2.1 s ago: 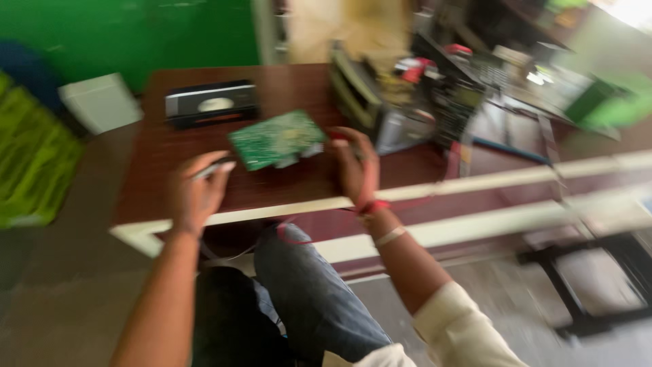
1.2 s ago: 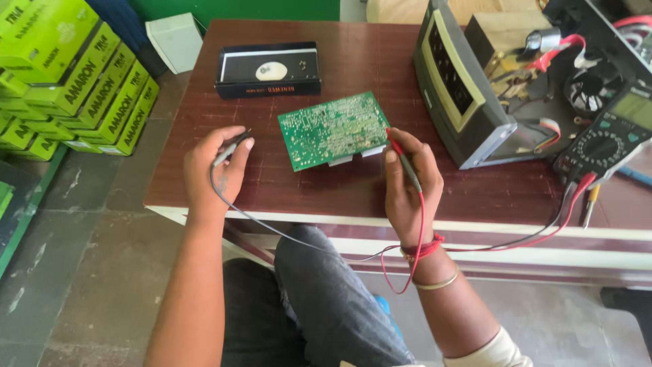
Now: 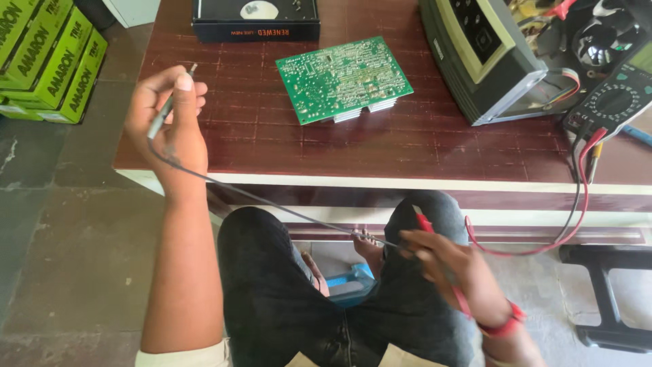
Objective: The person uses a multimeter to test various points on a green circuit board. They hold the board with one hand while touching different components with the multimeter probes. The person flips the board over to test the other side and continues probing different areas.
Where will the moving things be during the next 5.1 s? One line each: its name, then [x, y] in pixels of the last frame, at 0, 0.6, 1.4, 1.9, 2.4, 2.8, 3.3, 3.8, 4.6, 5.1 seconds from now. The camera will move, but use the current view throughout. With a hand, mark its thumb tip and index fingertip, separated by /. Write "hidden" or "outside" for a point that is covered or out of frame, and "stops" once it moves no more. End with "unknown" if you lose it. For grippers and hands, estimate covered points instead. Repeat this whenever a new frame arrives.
black and gray multimeter probe: [168, 105] [236, 150] [267, 164] [268, 165] [270, 166] [269, 167] [270, 167] [270, 168] [271, 166] [258, 155]
red multimeter probe: [438, 255] [398, 163] [359, 152] [350, 156] [351, 160] [347, 162] stops
left hand: [187, 76]/[184, 70] [257, 136]/[260, 115] [292, 149]/[284, 128] [293, 149]/[285, 129] [294, 150]/[286, 131] [295, 150]/[285, 131] [296, 151]/[286, 133] [291, 152]/[285, 134] [295, 154]/[281, 138] [281, 145]/[277, 135]
right hand: [422, 250]/[410, 231] [383, 150]/[373, 132] [347, 149]/[358, 135] [335, 156]/[346, 140] [337, 159]/[348, 144] [333, 162]/[344, 144] [333, 162]/[344, 146] stops

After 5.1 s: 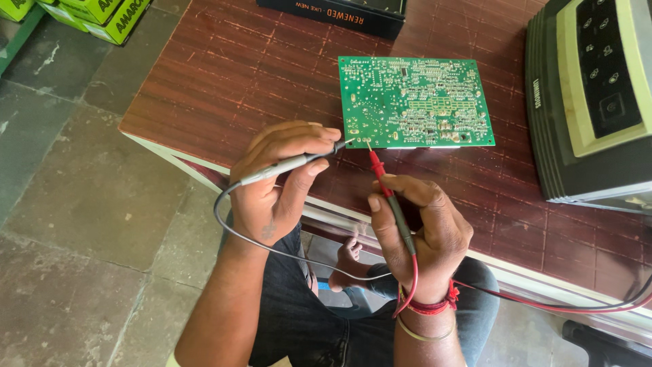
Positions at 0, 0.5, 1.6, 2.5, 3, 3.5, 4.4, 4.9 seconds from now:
black and gray multimeter probe: [295, 162] [304, 163] [302, 167] [300, 169] [298, 170] [307, 169] stops
left hand: [326, 158]/[325, 145] [332, 160]/[331, 146] [329, 163]/[329, 150] [327, 167]/[327, 152] [327, 165]/[326, 151] [336, 166]/[339, 150] [333, 163]/[333, 148] [332, 163]/[335, 147]
right hand: [374, 193]/[392, 179] [371, 195]/[385, 177] [391, 188]/[402, 176] [376, 192]/[386, 185] stops

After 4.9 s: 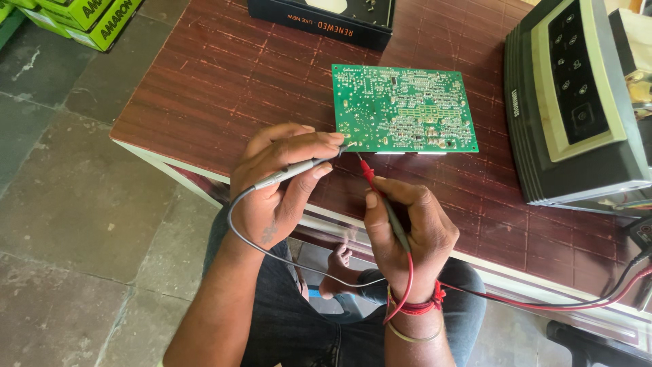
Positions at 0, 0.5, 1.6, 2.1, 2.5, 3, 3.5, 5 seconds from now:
black and gray multimeter probe: [303, 166] [308, 168] [250, 141] hidden hidden hidden hidden outside
red multimeter probe: [384, 201] [384, 202] [384, 202] [388, 203] [386, 199] [387, 209] [386, 208] [537, 158]
left hand: [329, 163]/[331, 146] [336, 165]/[338, 147] [275, 141]/[278, 135] outside outside/[240, 352] outside outside outside/[416, 3]
right hand: [371, 191]/[381, 182] [369, 191]/[380, 181] [372, 194]/[379, 179] [372, 194]/[377, 178] [369, 191]/[374, 176] [374, 196]/[381, 183] [371, 201]/[378, 186] [526, 151]/[538, 118]

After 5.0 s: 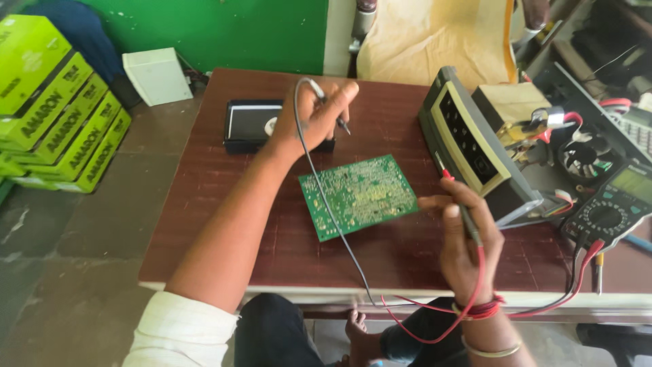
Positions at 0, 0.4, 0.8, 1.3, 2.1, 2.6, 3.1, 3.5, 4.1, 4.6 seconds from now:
green circuit board: [359, 196] [358, 198] [358, 198] [357, 202] [361, 153] [363, 159] [367, 170] [369, 158] [373, 158] [374, 161]
black and gray multimeter probe: [328, 105] [307, 129] [291, 123] [282, 122] [323, 111] [311, 104] [301, 102] [304, 107] [334, 130] [322, 141]
red multimeter probe: [459, 204] [396, 126] [425, 119] [393, 151] [400, 130] [410, 126] [402, 142] [407, 130] [415, 151] [415, 172]
left hand: [355, 91]/[343, 119] [345, 123]/[333, 124] [324, 100]/[315, 107] [319, 96]/[309, 103] [335, 113]/[341, 93] [328, 102]/[330, 93] [320, 100]/[327, 96] [323, 106]/[330, 102] [350, 138]/[352, 147] [341, 147]/[347, 143]
right hand: [450, 201]/[449, 176] [381, 128]/[378, 110] [411, 115]/[409, 102] [375, 152]/[365, 147] [379, 130]/[376, 123] [392, 131]/[389, 122] [384, 158]/[382, 142] [387, 142]/[388, 127] [400, 151]/[400, 147] [394, 172]/[397, 162]

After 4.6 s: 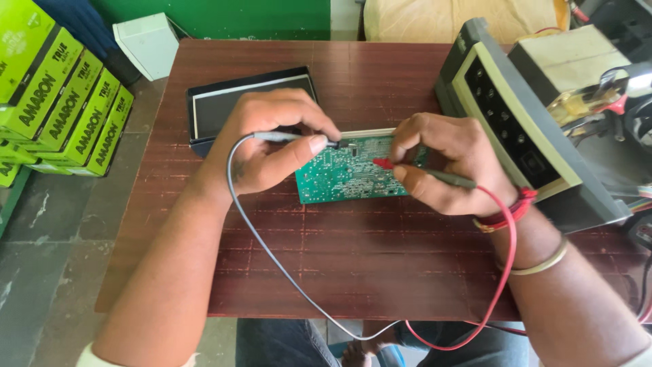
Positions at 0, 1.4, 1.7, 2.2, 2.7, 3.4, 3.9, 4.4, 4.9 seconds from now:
black and gray multimeter probe: [293, 139] [300, 182] [300, 181] [301, 180] [301, 180] [298, 185] stops
red multimeter probe: [424, 172] [407, 194] [408, 192] [409, 190] [409, 190] [407, 189] [407, 185] stops
left hand: [319, 145]/[329, 138] [324, 188]/[324, 175] [323, 186]/[325, 174] [327, 188]/[327, 173] [326, 187]/[328, 174] [310, 197]/[318, 176] [311, 191]/[320, 172] [307, 194]/[316, 174] [307, 193]/[315, 174]
right hand: [395, 172]/[399, 160] [393, 190]/[405, 179] [393, 190]/[407, 180] [392, 190]/[408, 178] [392, 190]/[408, 177] [394, 189]/[410, 184] [394, 184]/[409, 180] [393, 184]/[413, 184] [391, 185]/[413, 185]

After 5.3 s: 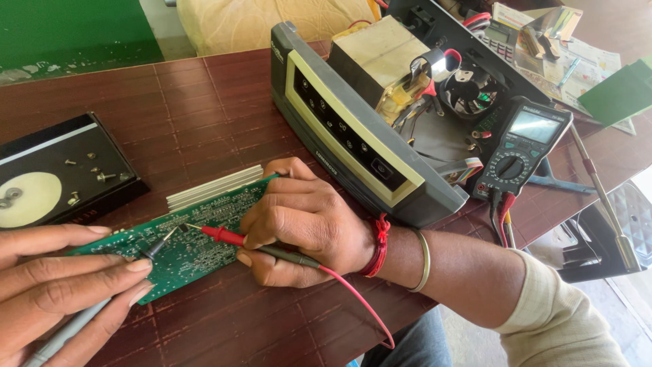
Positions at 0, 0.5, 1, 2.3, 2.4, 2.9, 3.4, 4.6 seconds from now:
green circuit board: [183, 244] [195, 238] [190, 239] [190, 239] [190, 239] [190, 238] [188, 240] [184, 244]
black and gray multimeter probe: [120, 285] [114, 290] [101, 296] [101, 297] [101, 297] [99, 297] [97, 301] [107, 300]
left hand: [150, 287]/[144, 264] [155, 281]/[147, 267] [145, 280]/[136, 268] [147, 284]/[140, 272] [147, 284]/[140, 272] [148, 283]/[138, 273] [144, 287]/[137, 275] [147, 291]/[146, 266]
right hand: [240, 253]/[263, 248] [245, 247]/[259, 236] [247, 246]/[259, 232] [249, 247]/[261, 231] [249, 247]/[261, 231] [247, 246]/[260, 232] [245, 247]/[257, 233] [240, 251]/[259, 241]

